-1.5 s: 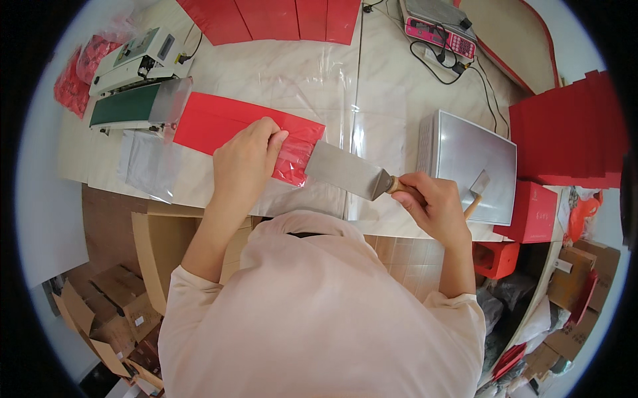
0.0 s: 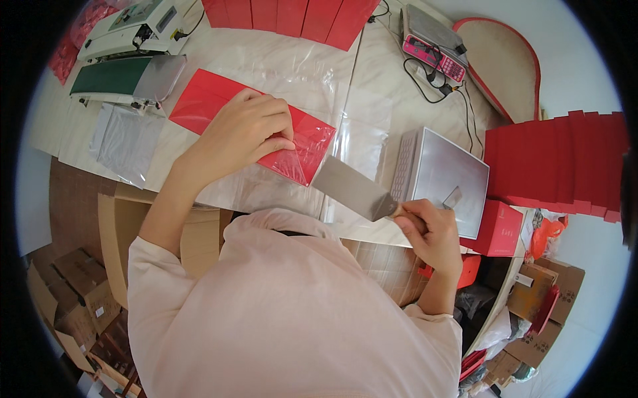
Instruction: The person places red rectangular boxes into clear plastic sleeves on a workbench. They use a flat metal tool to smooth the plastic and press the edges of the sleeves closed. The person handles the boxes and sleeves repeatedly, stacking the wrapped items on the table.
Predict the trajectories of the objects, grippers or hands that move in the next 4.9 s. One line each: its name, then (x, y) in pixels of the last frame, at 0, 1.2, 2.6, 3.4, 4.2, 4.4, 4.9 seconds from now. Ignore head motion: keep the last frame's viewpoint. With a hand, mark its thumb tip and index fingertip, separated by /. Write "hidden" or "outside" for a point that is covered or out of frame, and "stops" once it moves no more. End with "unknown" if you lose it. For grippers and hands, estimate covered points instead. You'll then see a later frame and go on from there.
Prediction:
red gift box wrapped in clear film: (251, 125) (252, 126) (244, 129) (351, 146) (253, 124) (245, 122) (259, 123)
flat metal blade with wooden handle: (365, 196) (338, 144) (433, 182) (435, 187) stops
left hand: (288, 147)/(278, 137) (307, 105)/(321, 78) (168, 95)/(187, 89) (347, 219)/(345, 145) (311, 190)/(246, 165) (279, 185)/(240, 151) (299, 187)/(289, 172)
right hand: (394, 220)/(404, 212) (361, 164)/(375, 165) (423, 186)/(436, 186) (391, 102)/(371, 93) (262, 68)/(247, 79) (356, 116)/(360, 107) (426, 194)/(431, 202)

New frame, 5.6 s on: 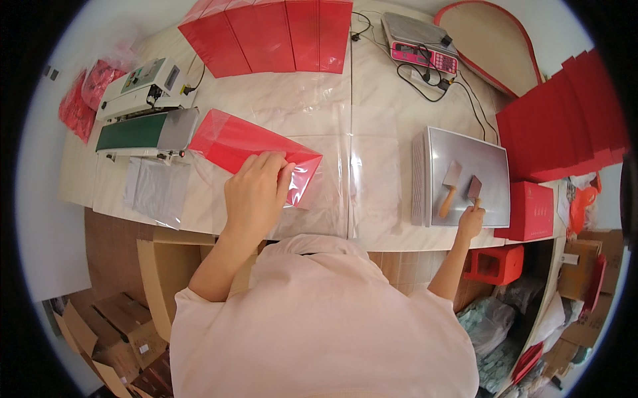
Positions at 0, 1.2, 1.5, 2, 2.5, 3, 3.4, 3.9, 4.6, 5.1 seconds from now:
flat metal blade with wooden handle: (475, 194) (310, 178) (305, 168) (333, 188) (321, 164) (295, 176) (277, 186) (273, 191) (311, 201) (251, 205)
left hand: (290, 167)/(281, 169) (275, 159)/(273, 147) (277, 163)/(278, 159) (271, 169)/(270, 166) (265, 172)/(266, 167) (278, 206)/(267, 187) (275, 215)/(268, 197) (262, 191)/(258, 186) (286, 166)/(275, 161) (287, 167)/(275, 160)
right hand: (471, 203)/(475, 210) (360, 195)/(367, 187) (355, 188)/(362, 180) (390, 206)/(395, 193) (373, 188)/(377, 177) (351, 199)/(353, 184) (333, 210)/(333, 193) (327, 211)/(325, 193) (373, 215)/(377, 203) (313, 217)/(316, 204)

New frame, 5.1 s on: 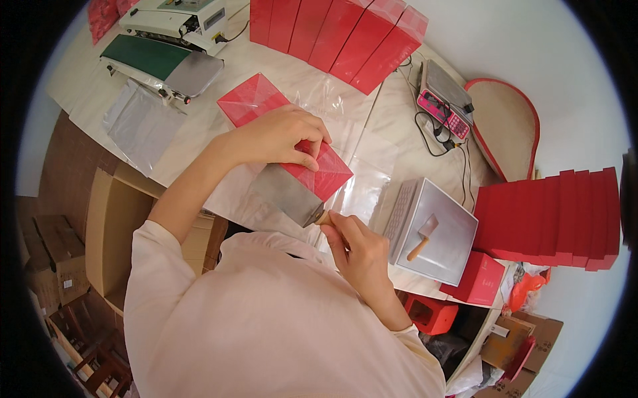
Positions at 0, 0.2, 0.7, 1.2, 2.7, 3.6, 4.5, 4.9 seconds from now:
red gift box wrapped in clear film: (284, 137) (285, 134) (284, 142) (280, 146) (276, 141) (285, 143) (267, 142) (280, 137)
flat metal blade with wooden handle: (298, 202) (311, 196) (338, 207) (293, 161) (286, 125) (338, 199) (430, 247) (432, 248)
left hand: (313, 169)/(304, 156) (309, 137)/(304, 128) (224, 81)/(230, 76) (223, 106)/(245, 104) (231, 100)/(234, 86) (222, 101)/(220, 72) (210, 96)/(216, 75) (214, 105)/(229, 95)
right hand: (323, 228)/(332, 217) (334, 224)/(342, 215) (360, 239)/(368, 231) (320, 186)/(325, 173) (309, 142)/(318, 140) (357, 230)/(364, 215) (425, 250)/(436, 254) (270, 180)/(292, 125)

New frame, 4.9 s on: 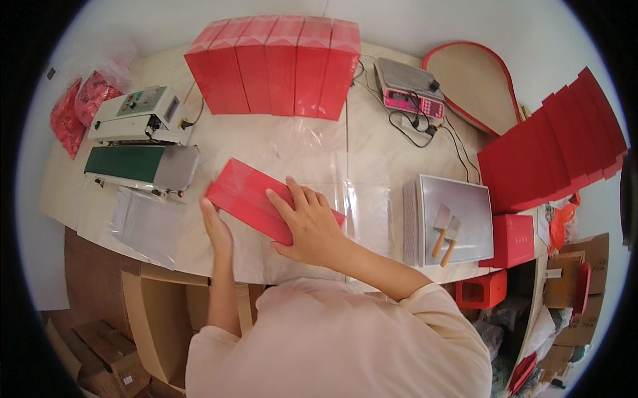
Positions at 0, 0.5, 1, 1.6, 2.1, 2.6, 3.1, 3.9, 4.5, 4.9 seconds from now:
red gift box wrapped in clear film: (271, 203) (343, 166) (390, 95) (384, 83) (364, 76) stops
left hand: (203, 198)/(212, 183) (244, 174)/(238, 159) (263, 214)/(261, 198) (268, 217)/(268, 205) (271, 233)/(263, 214) (281, 260)/(275, 238) (294, 266)/(282, 250) (333, 243)/(327, 227) (504, 219)/(505, 209) (498, 245)/(494, 236)
right hand: (277, 246)/(274, 193) (357, 158)/(365, 111) (389, 70)/(404, 55) (376, 39)/(388, 40) (371, 150)/(374, 135) (364, 260)/(376, 244) (366, 272)/(368, 258) (460, 254)/(465, 247) (501, 264)/(497, 269) (512, 272)/(507, 268)

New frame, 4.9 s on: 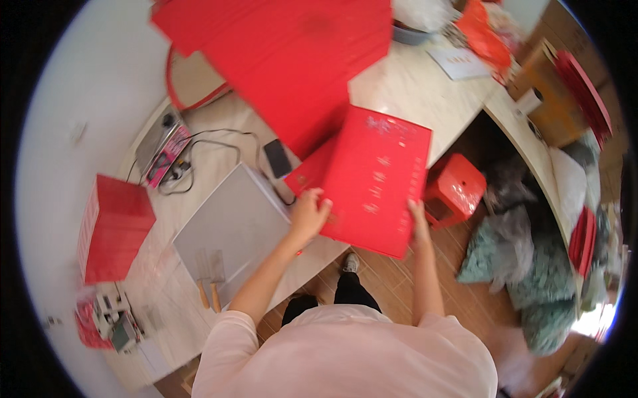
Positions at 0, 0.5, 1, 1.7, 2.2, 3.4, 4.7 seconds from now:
red gift box with gold lettering: (376, 181) (393, 254) (232, 323) (184, 328) (191, 320) (225, 366) (160, 308)
left hand: (328, 201)/(319, 191) (364, 267)/(342, 230) (211, 356)/(200, 329) (198, 336)/(193, 334) (191, 328)/(179, 325) (230, 305)/(219, 286) (192, 337)/(178, 337)
right hand: (409, 201)/(409, 192) (431, 288)/(426, 266) (276, 346)/(277, 309) (189, 340)/(170, 314) (193, 340)/(177, 319) (217, 389)/(219, 383) (157, 317)/(148, 301)

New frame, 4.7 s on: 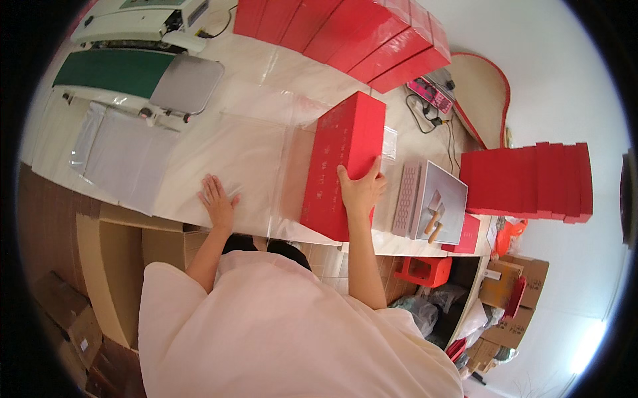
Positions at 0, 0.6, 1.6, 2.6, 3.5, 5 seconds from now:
red gift box with gold lettering: (345, 164) (345, 166) (345, 166) (345, 166) (348, 167) (446, 210)
clear plastic wrapping sheet: (279, 174) (267, 176) (273, 186) (318, 169) (340, 169) (448, 211)
left hand: (236, 195)/(213, 177) (237, 188)/(226, 165) (258, 173)/(233, 150) (335, 89)/(337, 53) (350, 123)/(332, 106) (291, 215)/(297, 205)
right hand: (340, 170)/(378, 158) (264, 239)/(263, 221) (254, 240)/(265, 206) (323, 248)/(326, 256) (361, 259)/(345, 266) (473, 235)/(499, 216)

